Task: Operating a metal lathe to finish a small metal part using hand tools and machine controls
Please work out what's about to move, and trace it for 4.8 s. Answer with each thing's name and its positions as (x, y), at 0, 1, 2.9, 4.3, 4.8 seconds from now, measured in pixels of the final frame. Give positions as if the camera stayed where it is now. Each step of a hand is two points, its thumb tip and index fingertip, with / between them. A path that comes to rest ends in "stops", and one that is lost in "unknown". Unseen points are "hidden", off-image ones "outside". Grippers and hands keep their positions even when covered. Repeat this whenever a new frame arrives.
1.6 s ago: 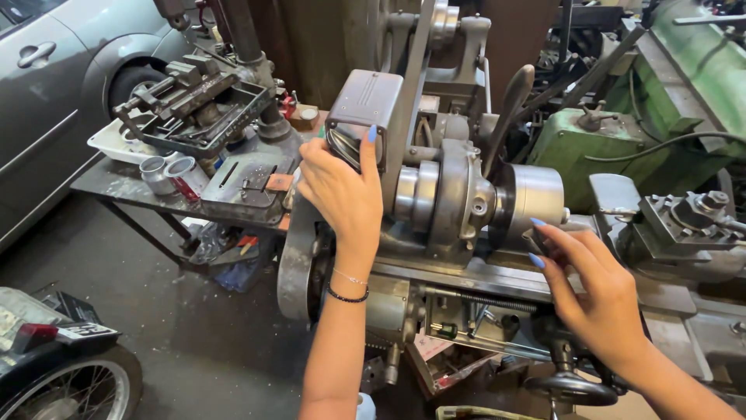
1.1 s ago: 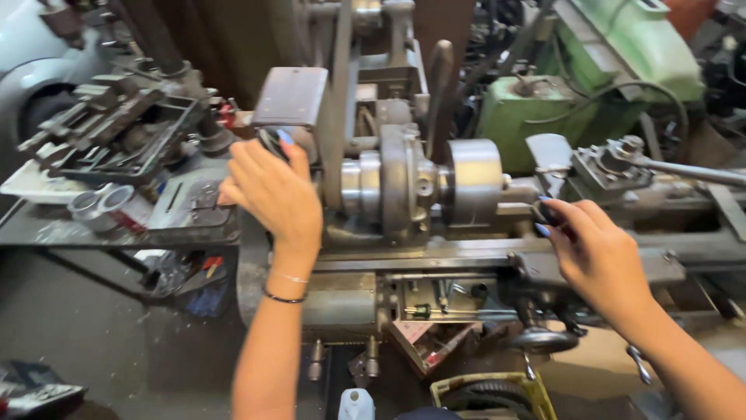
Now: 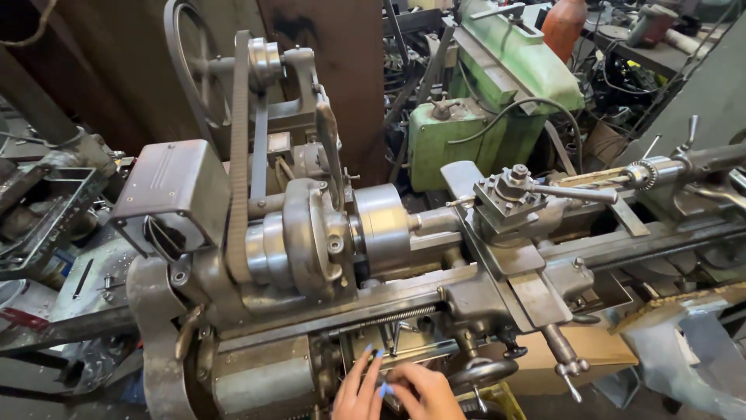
small piece of dark sandpaper: (384, 380) (426, 381) hidden hidden hidden
left hand: (379, 387)/(382, 359) (427, 380)/(424, 373) unknown
right hand: (393, 383)/(392, 379) (430, 391)/(430, 380) (458, 227)/(439, 207) (464, 228)/(441, 209) (476, 219)/(448, 200)

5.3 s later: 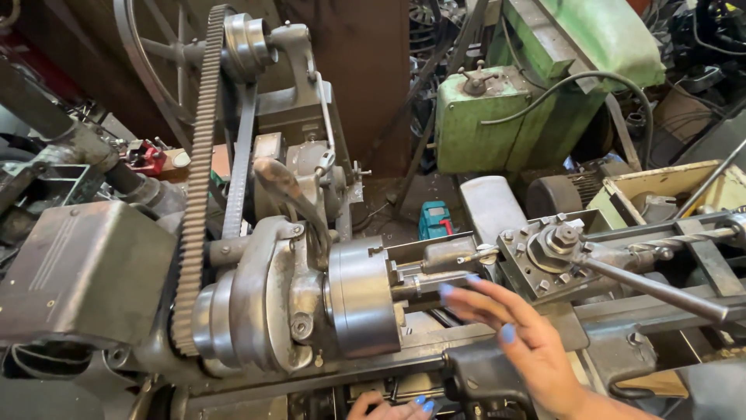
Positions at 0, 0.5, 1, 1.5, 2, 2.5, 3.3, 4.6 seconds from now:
small piece of dark sandpaper: hidden (422, 412) (446, 314) (446, 321) (463, 297) (430, 275) (424, 277) (444, 276)
left hand: (421, 410)/(425, 406) (427, 411)/(413, 399) (412, 411)/(412, 397) outside outside outside (308, 401)/(310, 371) (332, 370)/(338, 345)
right hand: (504, 331)/(473, 283) (436, 419)/(430, 403) (450, 321)/(452, 315) (449, 327)/(447, 318) (470, 302)/(466, 292) (449, 279)/(431, 267) (434, 286)/(421, 266) (464, 279)/(450, 268)

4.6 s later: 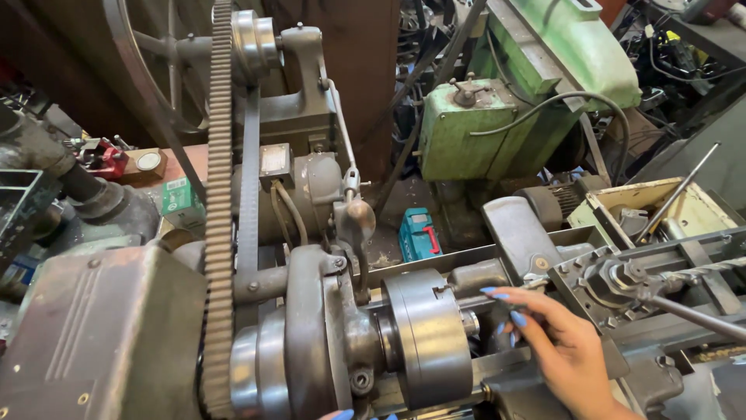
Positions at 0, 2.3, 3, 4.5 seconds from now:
small piece of dark sandpaper: (499, 313) (502, 321) (488, 318) (485, 323)
right hand: (521, 316)/(505, 304) (520, 337)/(513, 327) (520, 340)/(494, 323) (527, 349)/(491, 331)

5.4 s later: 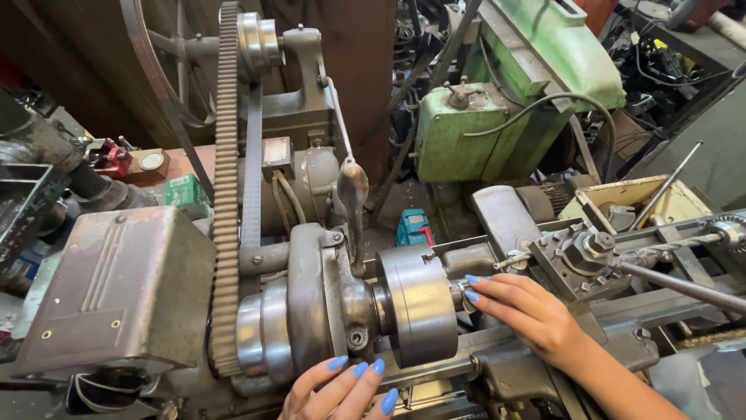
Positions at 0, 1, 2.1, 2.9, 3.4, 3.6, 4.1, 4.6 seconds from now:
right hand: (505, 317)/(475, 296) (482, 295)/(471, 268) (470, 292)/(476, 287) (470, 292)/(495, 294) (469, 288)/(491, 295) (469, 293)/(492, 300) (470, 294)/(495, 301) (470, 295)/(501, 306)

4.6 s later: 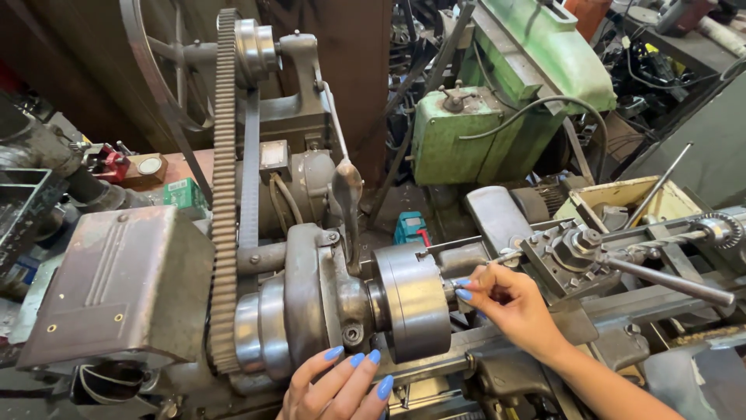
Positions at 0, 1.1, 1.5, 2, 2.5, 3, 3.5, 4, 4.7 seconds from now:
small piece of dark sandpaper: (462, 293) (466, 283) (484, 269) (482, 279) (470, 292) (461, 304) (463, 297) stops
left hand: (388, 385)/(388, 377) (381, 418)/(383, 374) (369, 405)/(370, 372) (363, 374)/(359, 346) (346, 380)/(351, 347) (344, 373)/(351, 344) (349, 361)/(354, 335) stops
right hand: (462, 292)/(492, 302) (469, 282)/(478, 286) (486, 274)/(489, 267) (485, 280)/(485, 270) (479, 288)/(479, 281) (466, 304)/(475, 302) (471, 304)/(474, 308) (465, 301)/(466, 300) (468, 301)/(464, 295)

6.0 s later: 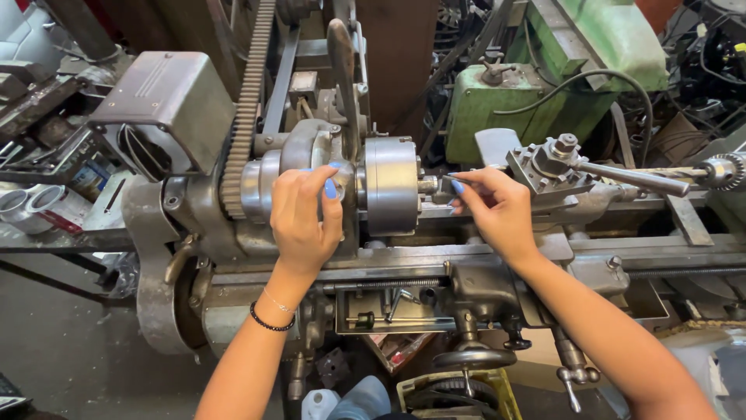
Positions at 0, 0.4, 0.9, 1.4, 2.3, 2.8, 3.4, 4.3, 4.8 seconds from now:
small piece of dark sandpaper: (449, 184) (450, 180) (440, 178) (449, 178) (445, 179) (427, 283) hidden hidden hidden
left hand: (327, 188)/(335, 168) (329, 188)/(336, 168) (336, 190)/(338, 170) (333, 191)/(337, 170) (334, 190)/(336, 170) (332, 192)/(338, 174) (343, 206)/(348, 188) (414, 303)/(416, 279) (516, 372)/(490, 361)
right hand: (459, 185)/(453, 176) (458, 182)/(455, 170) (449, 178)/(442, 169) (460, 177)/(454, 168) (454, 182)/(449, 173) (431, 287)/(425, 278) (414, 304)/(408, 304) (512, 381)/(513, 374) (466, 371)/(461, 368)

